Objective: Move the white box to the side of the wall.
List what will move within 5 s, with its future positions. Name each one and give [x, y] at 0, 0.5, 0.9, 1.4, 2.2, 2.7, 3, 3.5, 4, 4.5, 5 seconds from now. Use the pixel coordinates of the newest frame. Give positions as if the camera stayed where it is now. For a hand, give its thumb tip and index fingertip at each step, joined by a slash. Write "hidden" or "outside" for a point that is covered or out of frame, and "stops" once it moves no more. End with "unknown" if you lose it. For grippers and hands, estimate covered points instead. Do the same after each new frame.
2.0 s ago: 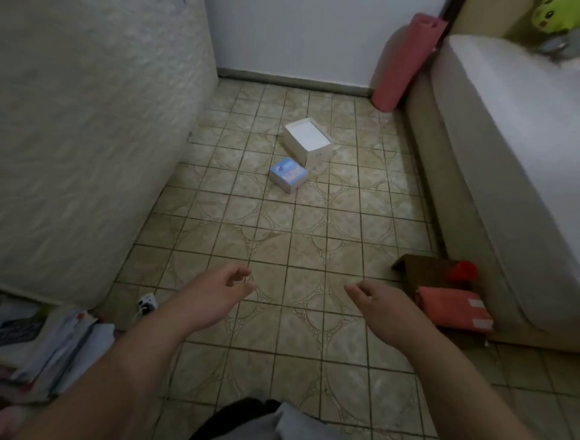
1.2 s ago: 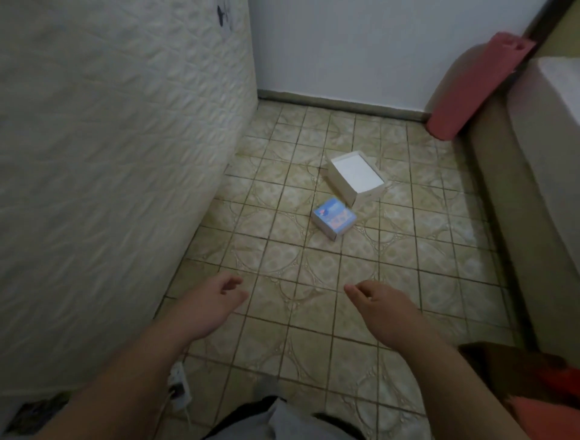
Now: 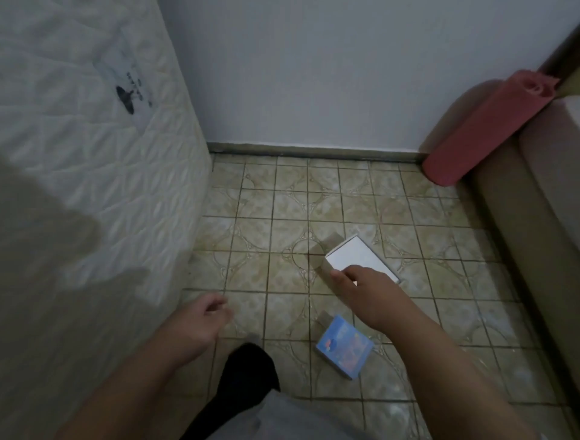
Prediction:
white cardboard box: [361, 260] [361, 260] [361, 260] [361, 260] [357, 270] [355, 246] [334, 208] [280, 166] [259, 162] [260, 162] [291, 162]
left hand: [230, 303]/[228, 291] [326, 149]/[326, 149] [351, 145]/[351, 148] [363, 169]/[369, 165] [341, 250]/[352, 233] [335, 227]/[345, 213] [310, 196]/[317, 182] [254, 165]/[254, 152] [235, 162]/[233, 153] [236, 162]/[236, 153] [319, 180]/[324, 172]
right hand: [331, 264]/[335, 274] [374, 223]/[368, 238] [407, 186]/[400, 203] [397, 221]/[410, 229] [383, 299]/[397, 296] [383, 272]/[392, 269] [365, 223]/[370, 217] [310, 166]/[313, 159] [288, 163]/[290, 157] [286, 167]/[290, 159] [345, 187]/[356, 183]

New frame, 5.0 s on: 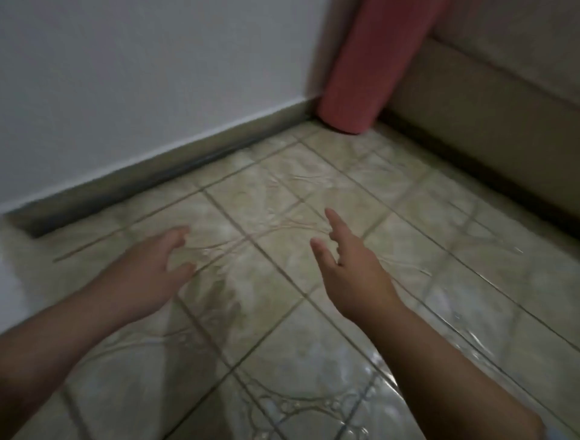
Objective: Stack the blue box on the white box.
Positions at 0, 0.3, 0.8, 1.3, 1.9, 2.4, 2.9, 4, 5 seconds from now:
blue printed box: outside outside outside outside [545, 436] [266, 249] outside outside outside
left hand: [195, 263]/[193, 226] [452, 342]/[456, 300] outside outside outside/[549, 368] [236, 289]/[195, 212] outside outside unknown
right hand: [312, 236]/[326, 201] outside outside outside outside [304, 269]/[336, 215] outside outside unknown

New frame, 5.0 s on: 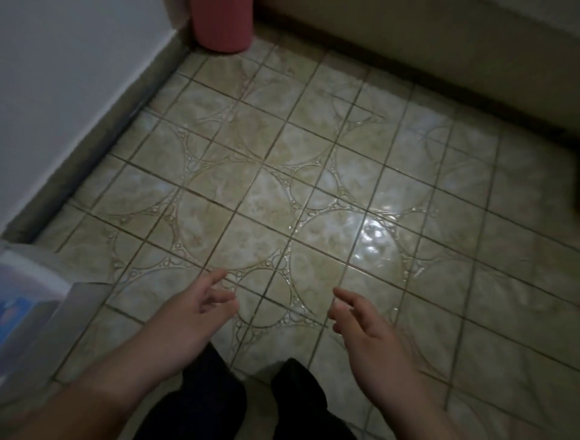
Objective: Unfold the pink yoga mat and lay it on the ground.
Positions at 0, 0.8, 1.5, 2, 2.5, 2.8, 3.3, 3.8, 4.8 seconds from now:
pink yoga mat: [222, 23] [222, 23] [222, 23] [222, 23] [222, 23] [222, 23] [222, 23] [222, 23] outside

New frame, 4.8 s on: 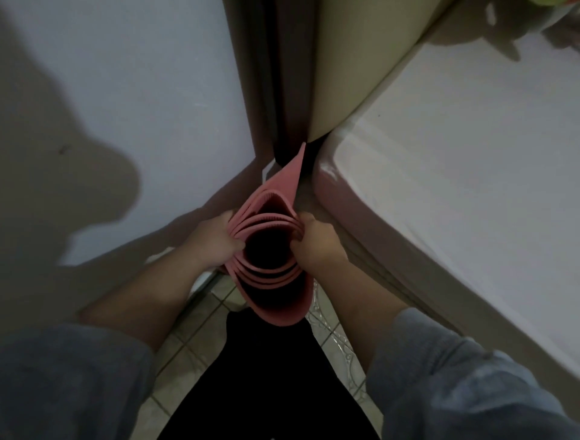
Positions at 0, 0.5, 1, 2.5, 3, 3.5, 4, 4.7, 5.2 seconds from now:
pink yoga mat: [270, 249] [301, 293] outside outside outside outside outside outside outside
left hand: [242, 243]/[245, 227] [271, 347]/[283, 339] outside outside outside outside outside outside outside
right hand: [297, 239]/[296, 221] [350, 371]/[347, 328] outside outside outside outside outside outside outside

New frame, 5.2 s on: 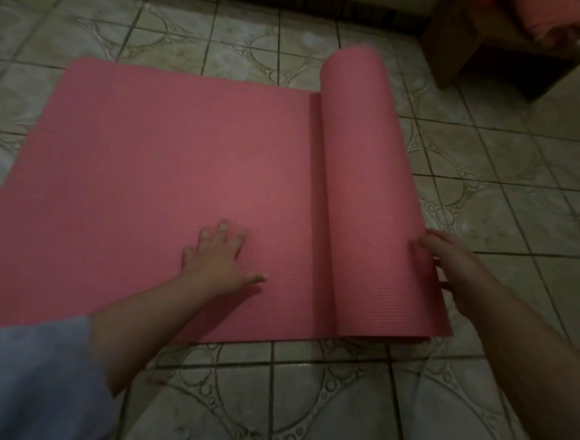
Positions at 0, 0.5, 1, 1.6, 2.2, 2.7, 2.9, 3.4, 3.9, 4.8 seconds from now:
pink yoga mat: [245, 204] [223, 203] [248, 208] [225, 213] [245, 211] [240, 214] [256, 211] [244, 214] [265, 214] [267, 216]
left hand: [267, 278]/[245, 225] [213, 306]/[209, 232] [268, 291]/[252, 232] [202, 306]/[198, 233] [278, 311]/[274, 236] [255, 289]/[236, 231] [294, 294]/[277, 234] [245, 305]/[236, 234] [286, 306]/[270, 239] [290, 308]/[274, 240]
right hand: [405, 240]/[414, 231] [340, 249]/[368, 237] [443, 239]/[432, 248] [345, 246]/[379, 230] [384, 257]/[428, 235] [424, 251]/[476, 227] [412, 254]/[468, 237] [376, 266]/[418, 217] [421, 279]/[479, 262] [462, 294]/[533, 257]

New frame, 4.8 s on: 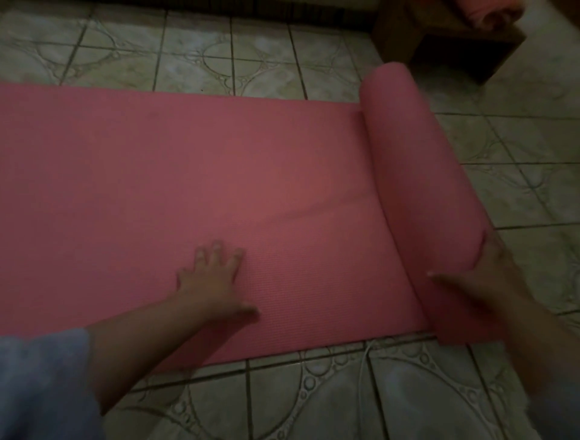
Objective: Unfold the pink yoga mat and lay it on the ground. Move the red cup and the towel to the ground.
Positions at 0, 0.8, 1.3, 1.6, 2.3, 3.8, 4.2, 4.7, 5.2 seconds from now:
pink yoga mat: [227, 222] [246, 222] [267, 221] [267, 223] [238, 226] stops
left hand: [261, 312]/[241, 245] [270, 297]/[242, 237] [282, 309]/[266, 239] [285, 307]/[270, 239] [193, 295]/[165, 238] [236, 288]/[227, 258] [281, 304]/[266, 261] unknown
right hand: [427, 275]/[489, 231] [486, 258]/[525, 233] [453, 272]/[468, 259] [374, 239]/[387, 212] [269, 279]/[285, 232] [291, 284]/[298, 270] [352, 276]/[365, 281] unknown

